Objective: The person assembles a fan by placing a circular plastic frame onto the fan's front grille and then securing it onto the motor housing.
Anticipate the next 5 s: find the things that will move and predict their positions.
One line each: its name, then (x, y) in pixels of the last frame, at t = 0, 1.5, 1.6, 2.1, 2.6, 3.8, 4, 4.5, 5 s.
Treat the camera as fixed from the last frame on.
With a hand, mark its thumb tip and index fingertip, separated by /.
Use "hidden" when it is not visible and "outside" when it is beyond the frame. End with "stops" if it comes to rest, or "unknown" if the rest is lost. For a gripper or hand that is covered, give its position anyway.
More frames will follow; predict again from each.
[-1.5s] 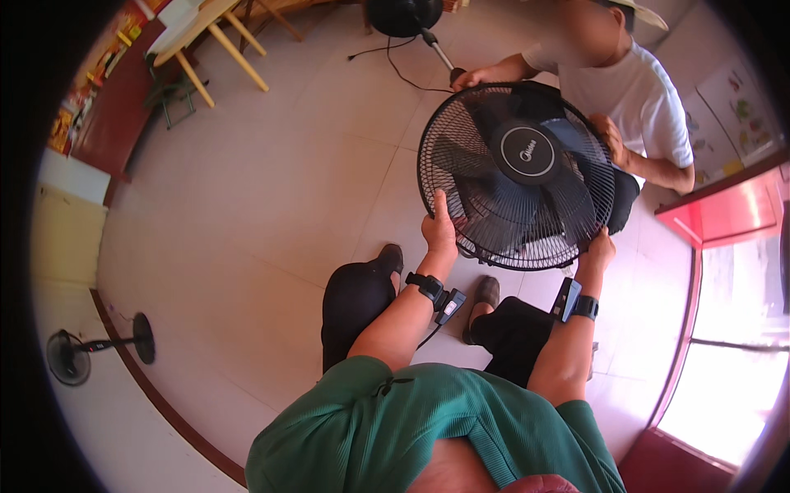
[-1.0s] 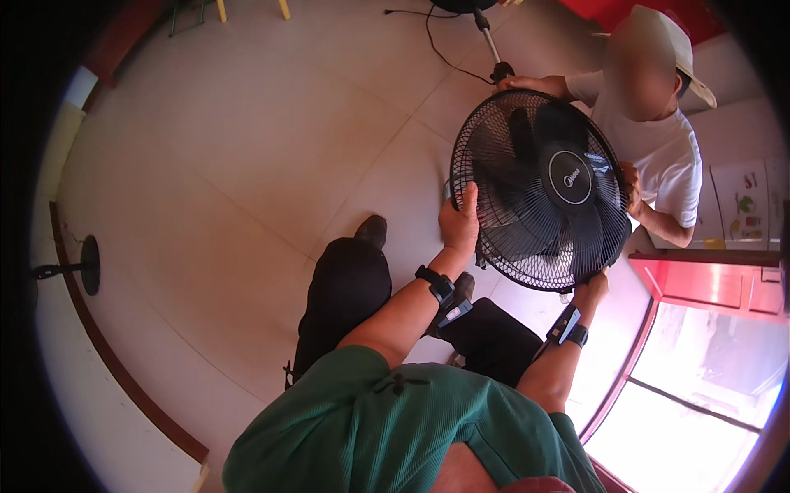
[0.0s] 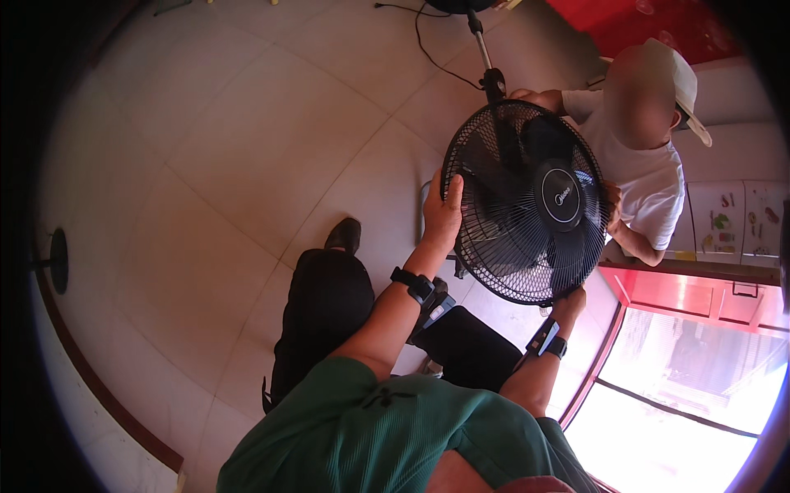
left hand: (459, 176)/(458, 170) (465, 188)/(465, 184) (464, 187)/(464, 184) (461, 180)/(460, 177) (460, 181)/(458, 181) (436, 162)/(432, 164) (433, 160)/(426, 160) (429, 158)/(438, 162) (440, 175)/(469, 176)
right hand: (580, 279)/(573, 273) (583, 286)/(573, 277) (584, 285)/(573, 278) (588, 278)/(579, 275) (571, 282)/(573, 276) (584, 266)/(575, 262) (589, 261)/(574, 264) (584, 256)/(569, 265) (595, 265)/(573, 267)

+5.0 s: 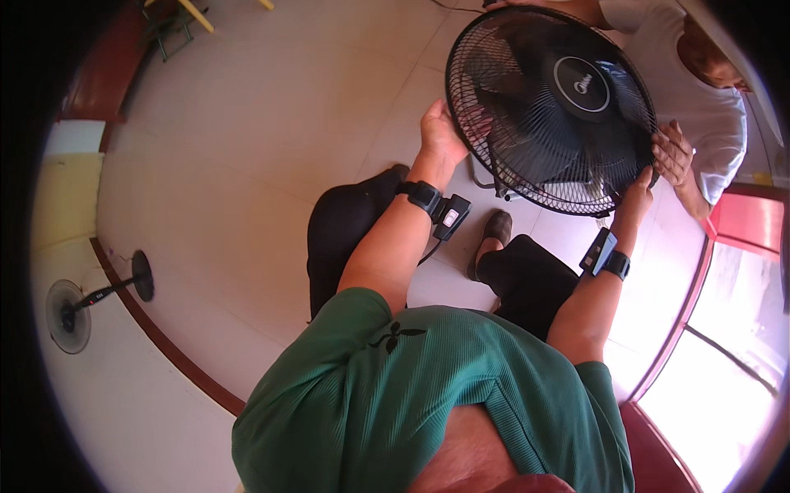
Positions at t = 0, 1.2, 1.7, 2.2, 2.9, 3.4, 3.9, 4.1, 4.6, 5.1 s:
black plastic retaining ring: (551, 111) (573, 112) (556, 114) stops
black wire front fan grille: (564, 100) (582, 108) (566, 105) (567, 110) (564, 111) (558, 114) stops
left hand: (443, 96)/(475, 89) (495, 91)/(493, 80) (504, 141)/(505, 154) (509, 142)/(506, 149) (520, 150)/(512, 150) (515, 146)/(509, 151) (513, 143)/(510, 152) (514, 144)/(514, 152) (518, 143)/(514, 149) (510, 147)/(513, 154)
right hand: (651, 166)/(631, 175) (652, 188)/(638, 181) (630, 198)/(648, 190) (646, 181)/(636, 191) (644, 177)/(630, 192) (639, 169)/(626, 190) stops

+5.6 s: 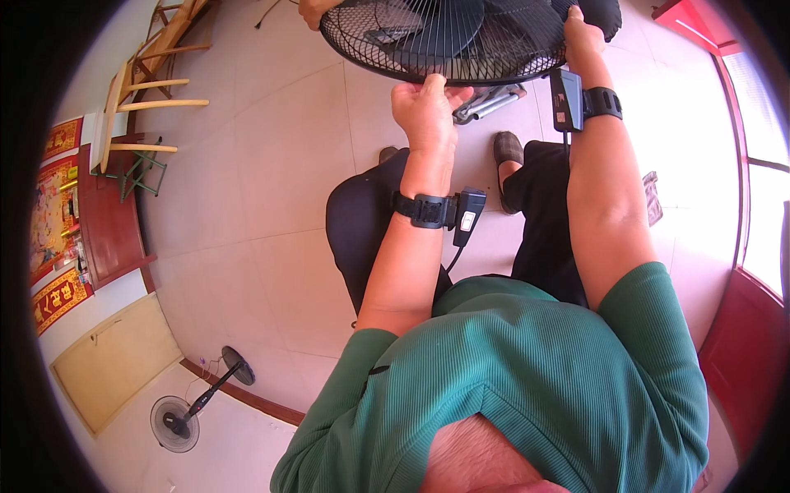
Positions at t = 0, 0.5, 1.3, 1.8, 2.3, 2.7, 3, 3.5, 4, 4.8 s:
black plastic retaining ring: (447, 17) (445, 16) (451, 18) (458, 14) (450, 12) (449, 14) (457, 13) (448, 16) (453, 19) (465, 23)
black wire front fan grille: (449, 17) (457, 6) (462, 11) (468, 10) (465, 10) (463, 12) (468, 10) (449, 12) (451, 11) (451, 19)
left hand: (440, 75)/(431, 79) (374, 60)/(383, 66) (350, 53)/(361, 57) (337, 32)/(344, 21) (330, 23)/(350, 18) (343, 16)/(348, 20) (346, 15)/(353, 19) (340, 19)/(333, 14) (328, 18)/(341, 20) (328, 21)/(340, 20)
right hand: (570, 8)/(580, 34) (574, 9)/(585, 36) (580, 13)/(586, 37) (585, 15)/(581, 38) (583, 21)/(578, 47) (580, 23)/(581, 47) (581, 23)/(582, 49) (569, 19)/(568, 40) (613, 109)/(603, 112) (565, 78)/(538, 75)

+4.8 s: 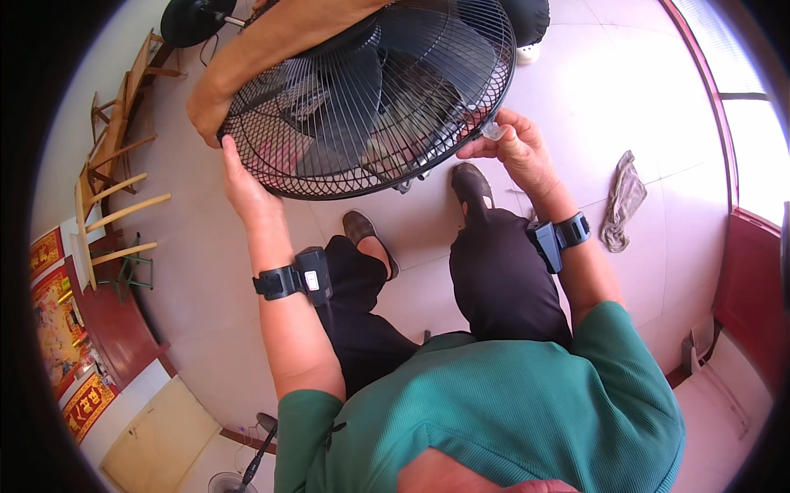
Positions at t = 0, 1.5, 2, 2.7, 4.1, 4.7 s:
black plastic retaining ring: (368, 89) (406, 78) (445, 76) (410, 77) (366, 99) (374, 93)
black wire front fan grille: (358, 76) (407, 63) (431, 62) (414, 54) (359, 74) (374, 65)
left hand: (226, 139)/(243, 124) (337, 131)/(318, 93) (444, 120)/(444, 75) (448, 123)/(452, 84) (449, 136)/(466, 101) (443, 135)/(459, 101)
right hand: (504, 125)/(472, 120) (492, 136)/(475, 146) (483, 128)/(471, 144) (484, 134)/(469, 146) (510, 110)/(480, 128) (499, 105)/(484, 117)

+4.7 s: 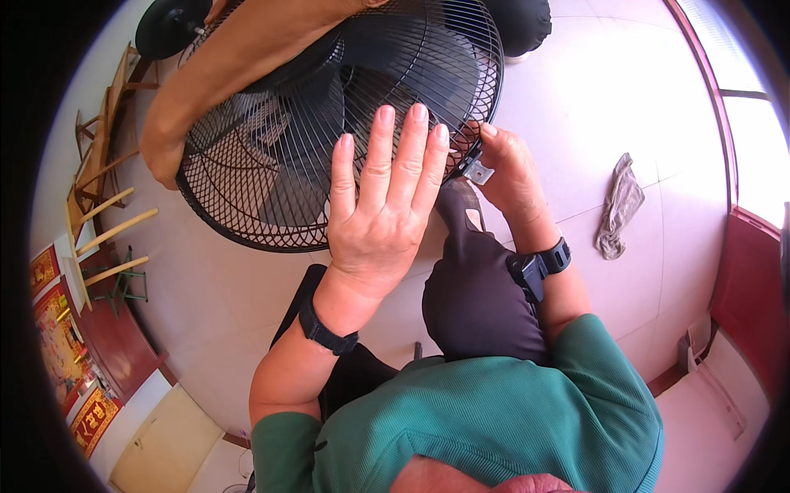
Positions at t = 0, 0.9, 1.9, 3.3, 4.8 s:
black plastic retaining ring: (339, 118) (338, 124) (333, 126) (330, 124) (325, 130)
black wire front fan grille: (328, 96) (325, 107) (314, 111) (302, 114) (284, 133)
left hand: (416, 174)/(434, 132) (417, 175)/(435, 131) (425, 177)/(433, 134) (427, 184)/(432, 135) (412, 216)/(389, 161)
right hand: (485, 126)/(467, 139) (489, 118)/(468, 113) (481, 165)/(453, 127) (497, 167)/(458, 128) (475, 179)/(455, 129)

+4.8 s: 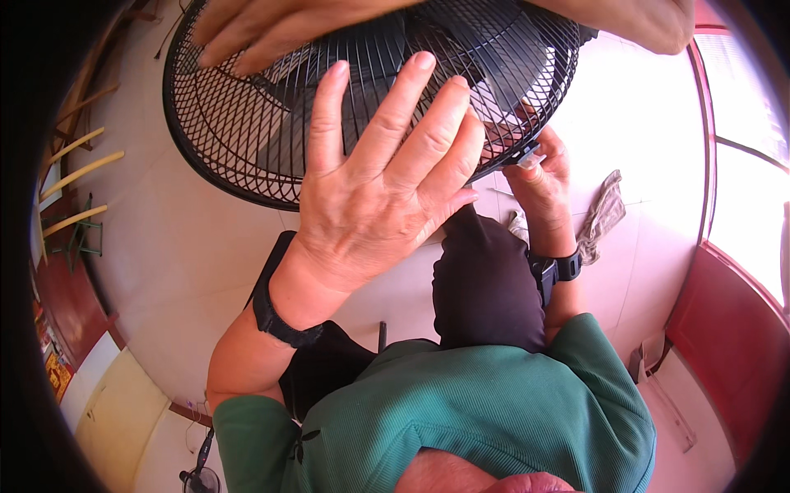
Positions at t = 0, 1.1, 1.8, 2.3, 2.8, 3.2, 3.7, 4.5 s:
black plastic retaining ring: (370, 71) (360, 69) (353, 64) (357, 49) (355, 27) (353, 12) (343, 23) (337, 15)
black wire front fan grille: (365, 47) (363, 43) (376, 63) (426, 69) (265, 421) (152, 221) stops
left hand: (462, 188)/(467, 122) (455, 165)/(461, 117) (458, 167)/(464, 114) (424, 175)/(416, 114) (378, 213)/(346, 220) (368, 190)/(309, 179) (354, 161)/(353, 161) (367, 158)/(388, 158)
right hand: (532, 166)/(508, 110) (534, 157)/(519, 146) (523, 174)/(508, 159) (526, 163)/(511, 150) (517, 171)/(502, 154) (523, 155)/(510, 143) (511, 153)/(501, 150) (499, 138)/(489, 138)

